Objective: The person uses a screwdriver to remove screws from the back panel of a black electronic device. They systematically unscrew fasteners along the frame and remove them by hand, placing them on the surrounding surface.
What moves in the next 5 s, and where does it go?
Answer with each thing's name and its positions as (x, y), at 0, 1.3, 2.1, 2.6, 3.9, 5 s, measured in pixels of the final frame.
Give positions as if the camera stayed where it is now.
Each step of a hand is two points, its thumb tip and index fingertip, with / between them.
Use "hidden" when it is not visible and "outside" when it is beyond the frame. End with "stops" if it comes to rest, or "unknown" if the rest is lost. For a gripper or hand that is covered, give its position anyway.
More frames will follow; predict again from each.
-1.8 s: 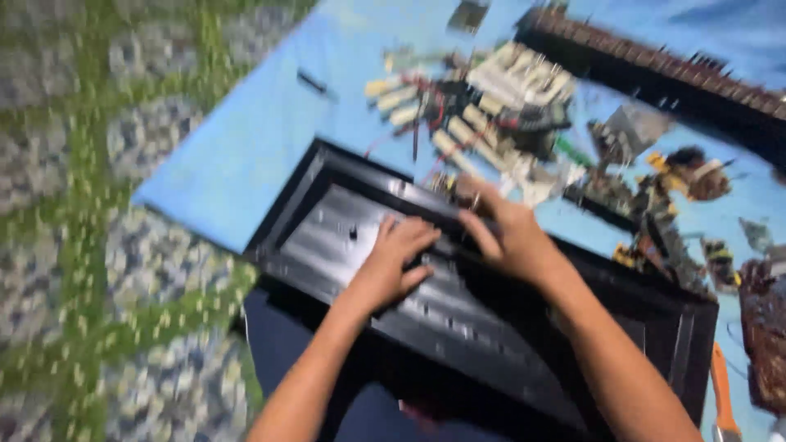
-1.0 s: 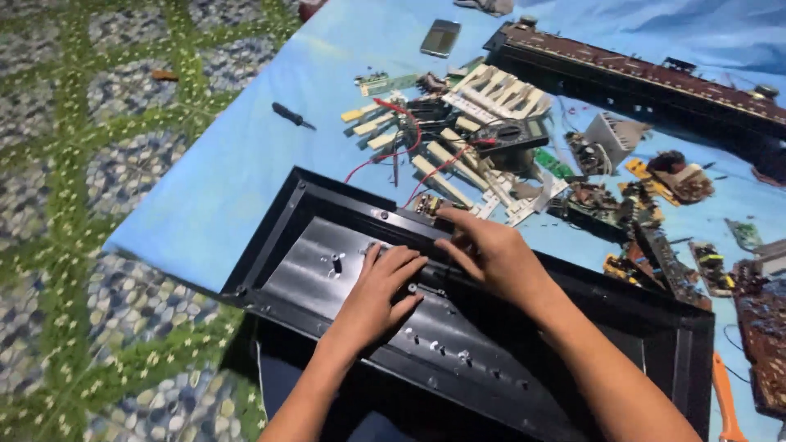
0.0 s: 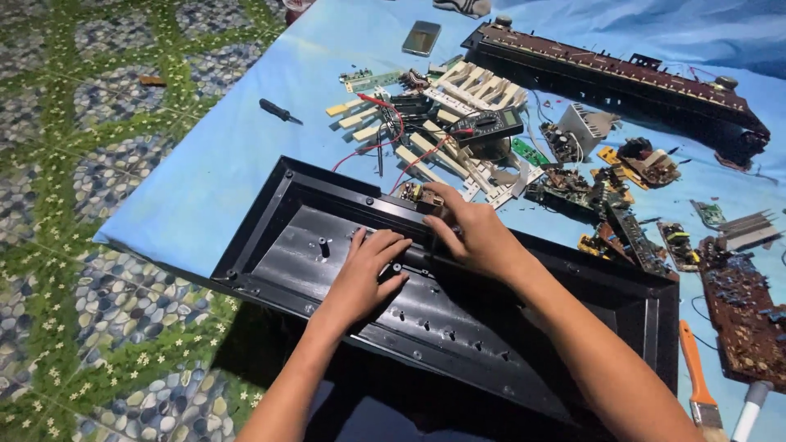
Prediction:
small metal-capped screwdriver: (440, 217) (447, 213) (536, 196) (530, 202) (563, 226) (429, 254)
left hand: (405, 278)/(411, 242) (406, 275)/(411, 239) (404, 273)/(410, 238) (403, 278)/(409, 242) (398, 260)/(401, 225) (402, 249)/(404, 216)
right hand: (430, 220)/(424, 184) (434, 215)/(432, 174) (537, 204)/(537, 196) (530, 210)/(526, 202) (546, 225)/(542, 216) (430, 258)/(423, 245)

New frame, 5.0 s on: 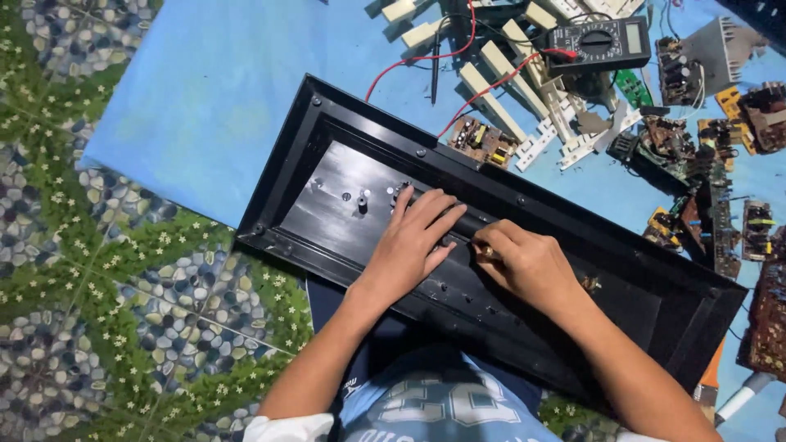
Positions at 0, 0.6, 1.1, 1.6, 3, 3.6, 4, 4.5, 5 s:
small metal-capped screwdriver: (484, 250) (488, 257) (481, 257) (481, 268) (474, 272) (487, 285) (507, 281) (576, 262) (521, 251)
left hand: (453, 241)/(464, 205) (451, 241)/(460, 206) (450, 245)/(459, 212) (448, 248)/(456, 214) (450, 252)/(459, 216) (465, 255)/(479, 231) (472, 256)/(480, 231) (475, 253)/(482, 224) (474, 247)/(479, 221)
right hand: (484, 253)/(480, 240) (488, 252)/(484, 246) (486, 248)/(488, 244) (478, 254)/(484, 249) (477, 265)/(483, 264) (490, 283)/(471, 252) (500, 281)/(490, 257) (556, 242)/(578, 201) (508, 250)/(519, 213)

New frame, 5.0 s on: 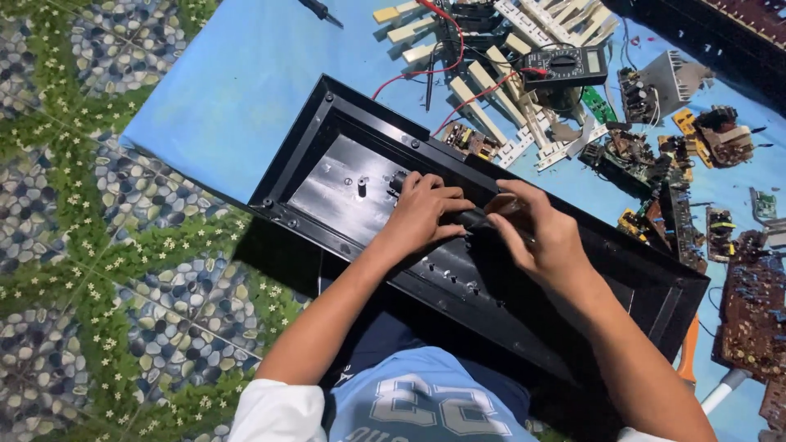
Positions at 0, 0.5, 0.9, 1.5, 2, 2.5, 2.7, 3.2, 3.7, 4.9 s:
small metal-capped screwdriver: (504, 214) (493, 205) (493, 201) (487, 200) (486, 207) (481, 214) (475, 225) (471, 224) (472, 226) (470, 234)
right hand: (493, 215)/(501, 179) (486, 209)/(489, 175) (487, 205)/(489, 170) (481, 205)/(481, 170) (478, 208)/(480, 189) (488, 220)/(492, 216) (484, 222)/(488, 218) (478, 227)/(480, 219) (480, 222)/(484, 215) (481, 233)/(482, 224)

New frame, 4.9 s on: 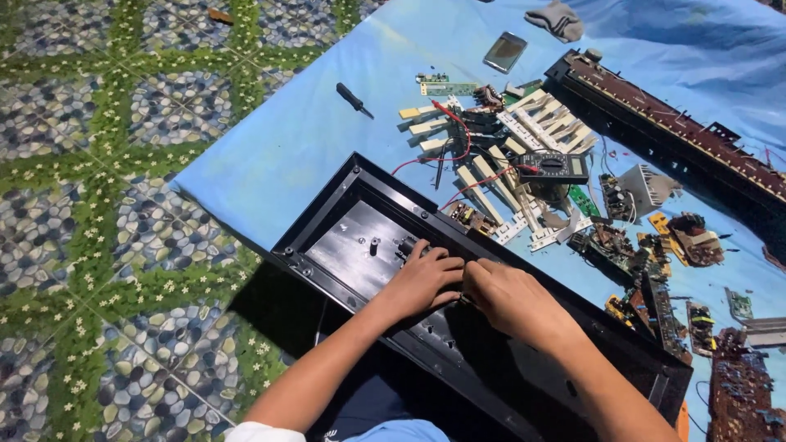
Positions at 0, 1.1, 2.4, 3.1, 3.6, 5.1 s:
small metal-capped screwdriver: (465, 295) (466, 291) (664, 247) (584, 257) (575, 243) (574, 252)
left hand: (457, 294)/(463, 278) (456, 293)/(464, 274) (427, 283)/(430, 243) (422, 276)/(420, 240) (414, 275)/(409, 258) (402, 281)/(401, 279)
right hand: (475, 294)/(476, 286) (476, 285)/(480, 281) (660, 260)/(652, 252) (587, 263)/(583, 251) (576, 250)/(579, 234) (581, 259)/(582, 251)

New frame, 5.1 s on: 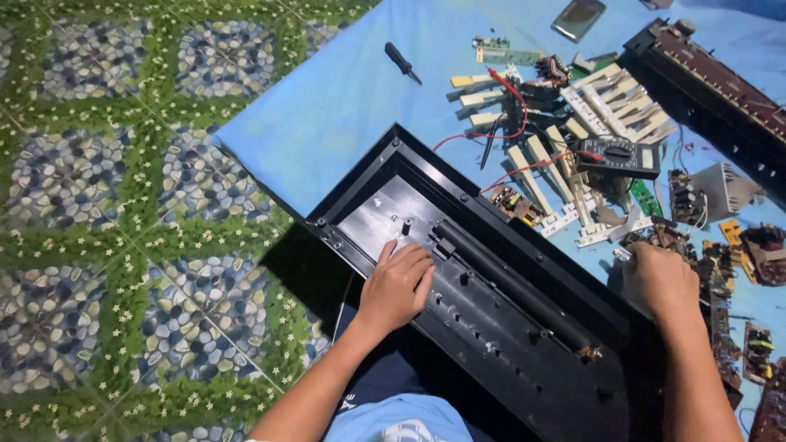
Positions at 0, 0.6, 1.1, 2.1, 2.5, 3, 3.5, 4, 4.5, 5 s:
small metal-capped screwdriver: (624, 255) (587, 238) (444, 239) (447, 220) (455, 211) (444, 218) (440, 224) (442, 225) stops
left hand: (430, 269)/(429, 265) (430, 276)/(430, 274) (433, 276)/(432, 261) (440, 285)/(448, 247) (439, 283)/(448, 247) (439, 276)/(448, 241) (441, 275)/(449, 241) (442, 269)/(451, 234) (443, 273)/(450, 239) (445, 282)/(450, 246)
right hand: (631, 265)/(634, 256) (582, 242)/(578, 229) (460, 244)/(457, 230) (459, 227)/(452, 218) (466, 217)/(461, 211) (459, 219)/(460, 216) (449, 214)/(454, 219) (449, 209)/(451, 212) (451, 219)/(450, 214) (460, 224)/(449, 216)

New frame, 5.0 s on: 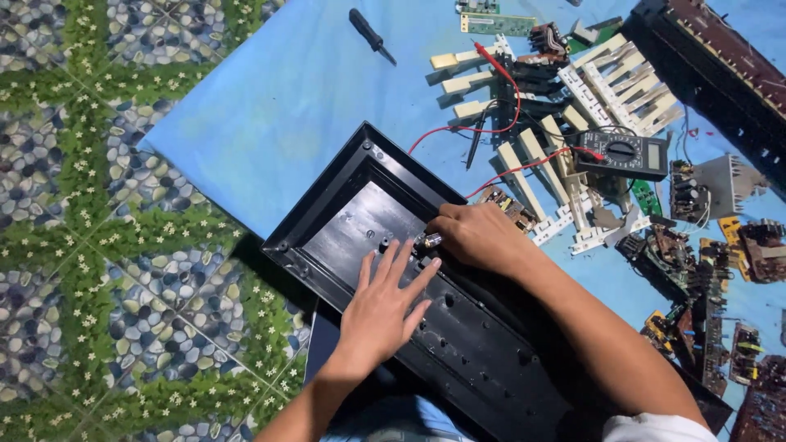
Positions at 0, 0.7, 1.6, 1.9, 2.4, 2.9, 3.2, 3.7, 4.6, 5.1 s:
small metal-capped screwdriver: (431, 241) (433, 244) (430, 246) (430, 245) (428, 248) (481, 238) (496, 222) (471, 219) (467, 210) (465, 208)
left hand: (428, 301)/(435, 261) (428, 311)/(437, 269) (427, 318)/(436, 276) (428, 318)/(437, 277) (428, 319)/(437, 279) (426, 318)/(436, 276) (427, 307)/(439, 268) (431, 300)/(444, 260) (431, 294)/(443, 255) (431, 294)/(443, 254)
right hand: (448, 234)/(436, 225) (451, 241)/(438, 231) (449, 251)/(436, 237) (450, 254)/(445, 246) (447, 260)/(438, 242) (476, 245)/(471, 228) (488, 229)/(507, 182) (471, 223)/(475, 187) (468, 213)/(472, 177) (467, 211)/(471, 177)

